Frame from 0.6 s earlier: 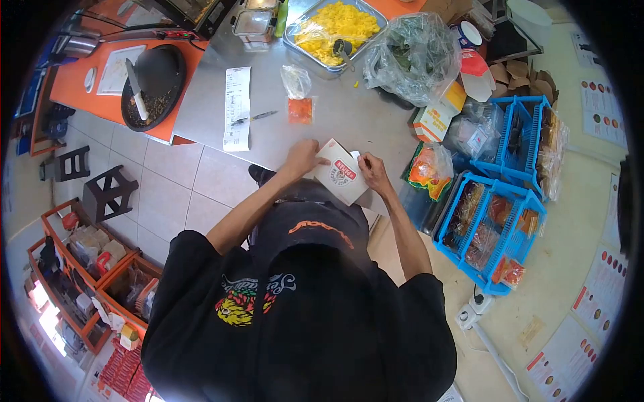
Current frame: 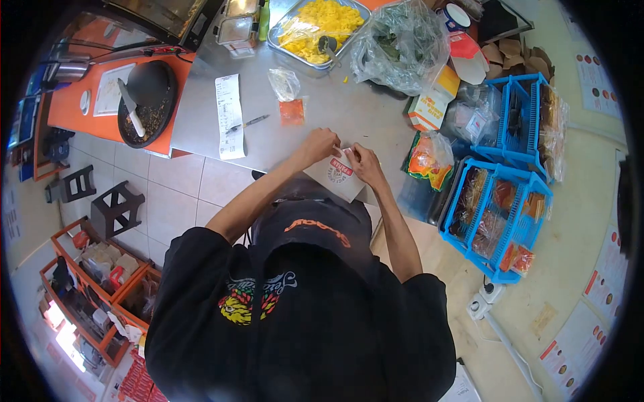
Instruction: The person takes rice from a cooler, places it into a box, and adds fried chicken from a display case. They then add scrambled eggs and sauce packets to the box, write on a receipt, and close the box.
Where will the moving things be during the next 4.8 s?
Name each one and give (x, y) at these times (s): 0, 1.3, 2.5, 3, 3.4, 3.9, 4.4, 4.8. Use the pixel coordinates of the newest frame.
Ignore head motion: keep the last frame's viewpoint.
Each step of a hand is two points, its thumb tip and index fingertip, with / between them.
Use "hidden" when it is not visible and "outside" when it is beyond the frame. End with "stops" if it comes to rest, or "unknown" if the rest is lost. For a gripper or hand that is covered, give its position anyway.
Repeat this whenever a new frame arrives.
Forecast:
white label backing sheet: (344, 154) hidden (293, 142) (281, 144) (279, 134) (270, 145) (266, 151) (261, 154)
small white sticker label: hidden (323, 119) (290, 111) (292, 111) (293, 113) stops
left hand: (337, 157)/(336, 148) (318, 141)/(313, 143) (295, 117)/(288, 123) (292, 116)/(280, 129) (291, 114)/(277, 122) (272, 137)/(264, 124) (261, 146)/(263, 135) (265, 160)/(264, 142)
right hand: (348, 151)/(354, 154) (332, 125)/(334, 120) (286, 101)/(289, 90) (291, 113)/(293, 90) (298, 118)/(304, 89) (283, 139)/(286, 136) (280, 155)/(284, 144) (282, 170)/(277, 164)

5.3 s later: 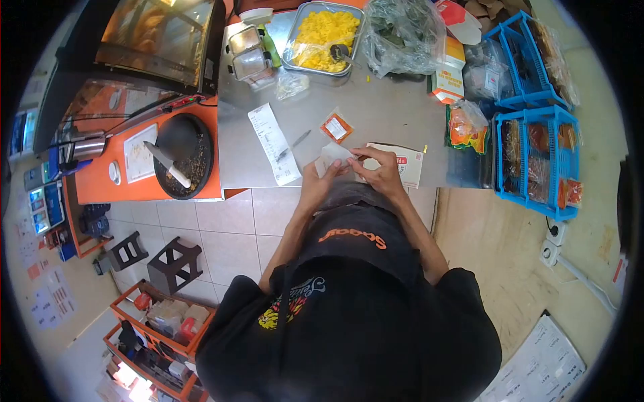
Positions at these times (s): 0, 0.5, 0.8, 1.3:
white label backing sheet: (333, 159) (359, 161) (362, 156) (338, 152)
small white sticker label: hidden hidden (383, 154) (406, 125)
left hand: (338, 160)/(341, 156) (364, 162)/(363, 162) (367, 160)/(366, 159) (382, 139)/(375, 119)
right hand: (352, 164)/(354, 153) (376, 169)/(371, 162) (395, 154)/(390, 151) (417, 122)/(415, 119)

